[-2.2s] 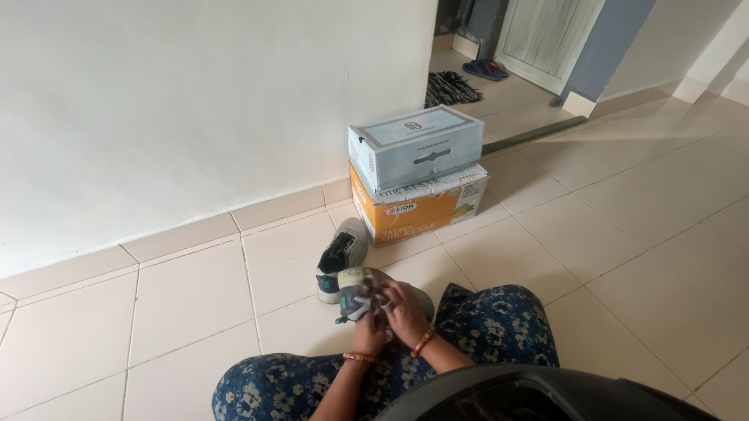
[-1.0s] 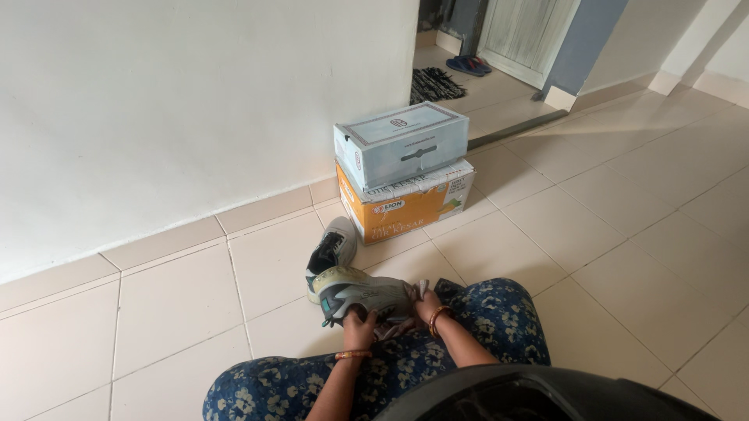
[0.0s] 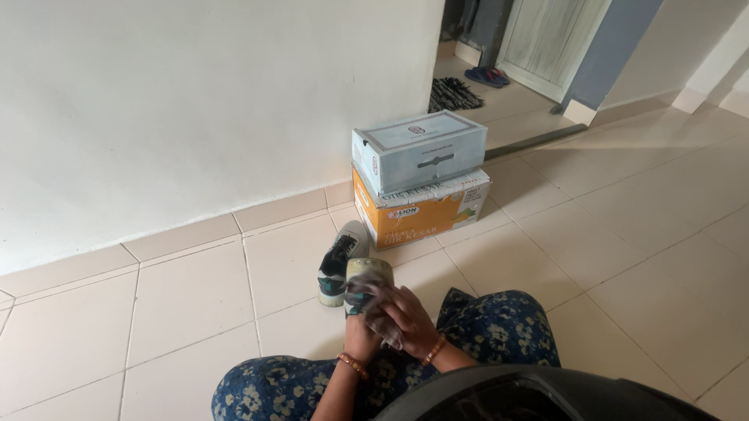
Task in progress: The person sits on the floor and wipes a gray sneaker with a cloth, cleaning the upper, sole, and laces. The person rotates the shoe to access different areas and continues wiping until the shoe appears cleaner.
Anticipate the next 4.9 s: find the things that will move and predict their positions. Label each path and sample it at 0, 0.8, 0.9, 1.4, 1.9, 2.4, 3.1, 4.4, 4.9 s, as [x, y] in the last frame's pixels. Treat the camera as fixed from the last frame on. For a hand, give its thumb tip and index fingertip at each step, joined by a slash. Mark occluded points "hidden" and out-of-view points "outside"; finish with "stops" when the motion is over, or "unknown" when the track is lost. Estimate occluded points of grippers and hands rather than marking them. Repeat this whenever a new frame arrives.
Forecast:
gray sneaker: [369, 287] [399, 282] [398, 280] [384, 286] [395, 334] [386, 342] [382, 343] [348, 309] [326, 307]
maroon checked cloth: [382, 311] [384, 301] [383, 299] [429, 296] [382, 293] [394, 306] [385, 306] [370, 337] [349, 299]
left hand: [389, 320]/[382, 295] [385, 319]/[391, 296] [384, 315]/[391, 294] [362, 303]/[372, 288] [380, 309]/[389, 309] [371, 314]/[382, 312] [363, 310]/[370, 307] [312, 284]/[320, 283] [302, 288]/[308, 286]
right hand: [378, 328]/[376, 298] [385, 310]/[382, 294] [392, 315]/[389, 297] [465, 263]/[458, 252] [393, 300]/[385, 282] [390, 328]/[397, 323] [385, 329]/[386, 318] [377, 282]/[365, 281] [328, 318]/[321, 311]

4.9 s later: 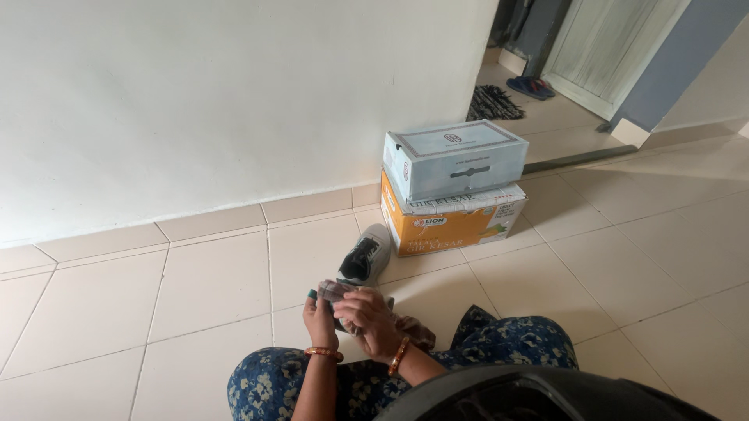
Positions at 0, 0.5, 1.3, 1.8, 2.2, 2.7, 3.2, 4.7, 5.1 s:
gray sneaker: [343, 310] [347, 317] [336, 325] [362, 319] [431, 295] [455, 297] [424, 302] [426, 301] [433, 299]
maroon checked cloth: [380, 313] [388, 316] [391, 350] [401, 342] stops
left hand: [321, 288]/[327, 287] [319, 283]/[323, 287] [261, 301]/[279, 306] [284, 297]/[303, 294] [352, 288]/[365, 289] [360, 296]/[366, 295] [398, 313]/[400, 313] [406, 322]/[397, 306] [403, 323]/[396, 315]
right hand: [346, 323]/[340, 315] [400, 315]/[397, 322] [390, 330]/[398, 306] [414, 328]/[434, 271] [462, 297]/[481, 265] [461, 302]/[478, 288] [420, 333]/[439, 311] [459, 319]/[468, 295] [475, 278]/[473, 266]

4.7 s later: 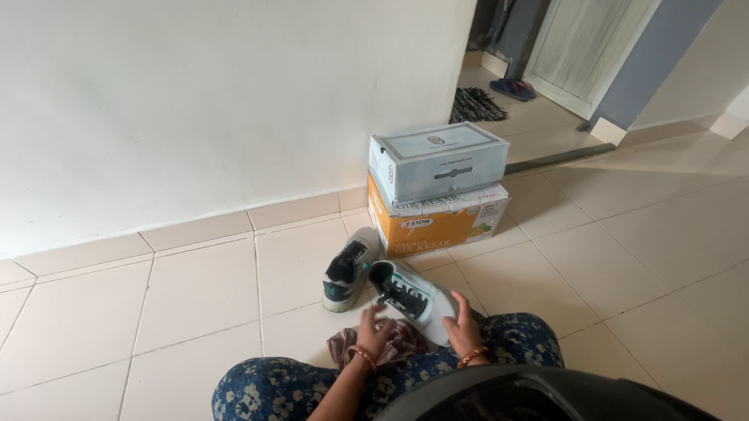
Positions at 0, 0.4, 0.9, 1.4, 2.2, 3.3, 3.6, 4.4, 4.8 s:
gray sneaker: [414, 301] [420, 298] [388, 283] [393, 284] [323, 287] [335, 306] [323, 304] [365, 292] [371, 310]
maroon checked cloth: [380, 343] [380, 343] [380, 343] [380, 343] [382, 343] [356, 349] stops
left hand: [395, 323]/[386, 307] [391, 323]/[384, 316] [391, 324]/[380, 318] [392, 327]/[377, 316] [315, 296]/[323, 283] [313, 301]/[332, 282] [304, 300]/[310, 289] [335, 309]/[325, 293] [348, 307]/[329, 279]
right hand: [447, 317]/[455, 294] [461, 276]/[459, 264] [408, 267]/[418, 248] [411, 271]/[421, 250] [404, 315]/[400, 310] [341, 331]/[336, 285] [351, 314]/[361, 270] [403, 304]/[391, 265] [415, 327]/[399, 285]

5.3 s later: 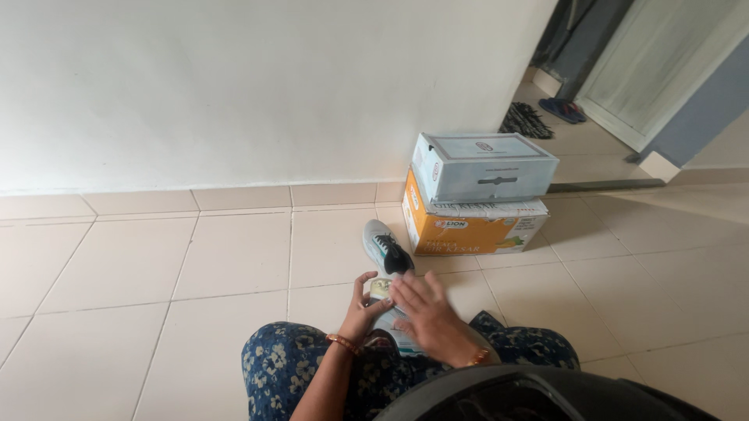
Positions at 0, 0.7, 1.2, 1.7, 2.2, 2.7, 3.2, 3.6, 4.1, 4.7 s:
gray sneaker: [394, 316] [401, 328] [351, 279] [349, 259] [338, 255] [374, 281] [358, 298] [348, 303] [351, 299] [368, 296]
maroon checked cloth: [383, 326] [383, 326] [383, 326] [383, 326] [383, 326] [412, 326] [425, 284] [385, 296] [391, 301] [381, 329]
left hand: [391, 301]/[375, 275] [372, 304]/[369, 264] [270, 267]/[265, 261] [286, 255]/[285, 249] [342, 258]/[321, 259] [367, 276]/[355, 257] [355, 294]/[338, 273] [351, 290]/[331, 268] [347, 295]/[331, 272] [361, 283]/[354, 280]
right hand: [402, 313]/[405, 282] [460, 335]/[432, 328] [357, 303]/[350, 276] [352, 284]/[353, 260] [353, 290]/[357, 267] [430, 312]/[428, 306] [426, 272]/[424, 265] [343, 268]/[337, 255] [349, 289]/[356, 270] [360, 333]/[368, 311]

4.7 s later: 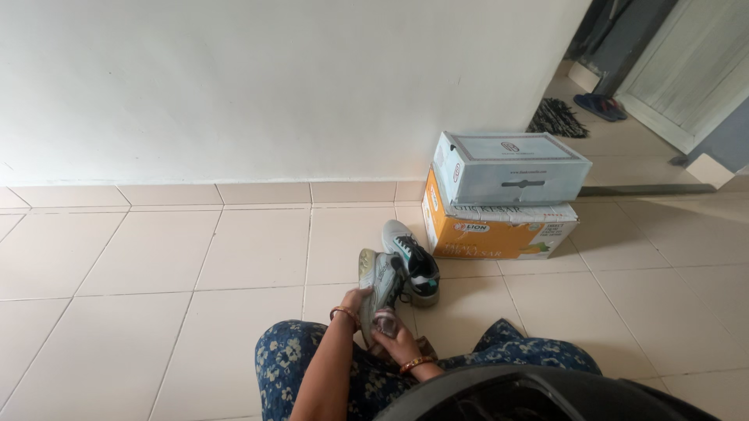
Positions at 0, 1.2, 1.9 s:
gray sneaker: [382, 295] [387, 265] [394, 274]
maroon checked cloth: [390, 330] [429, 309] [447, 298]
left hand: [374, 281]/[368, 278] [343, 266]/[353, 246] [331, 272]/[340, 236]
right hand: [370, 331]/[381, 310] [438, 283]/[438, 263] [454, 278]/[464, 248]

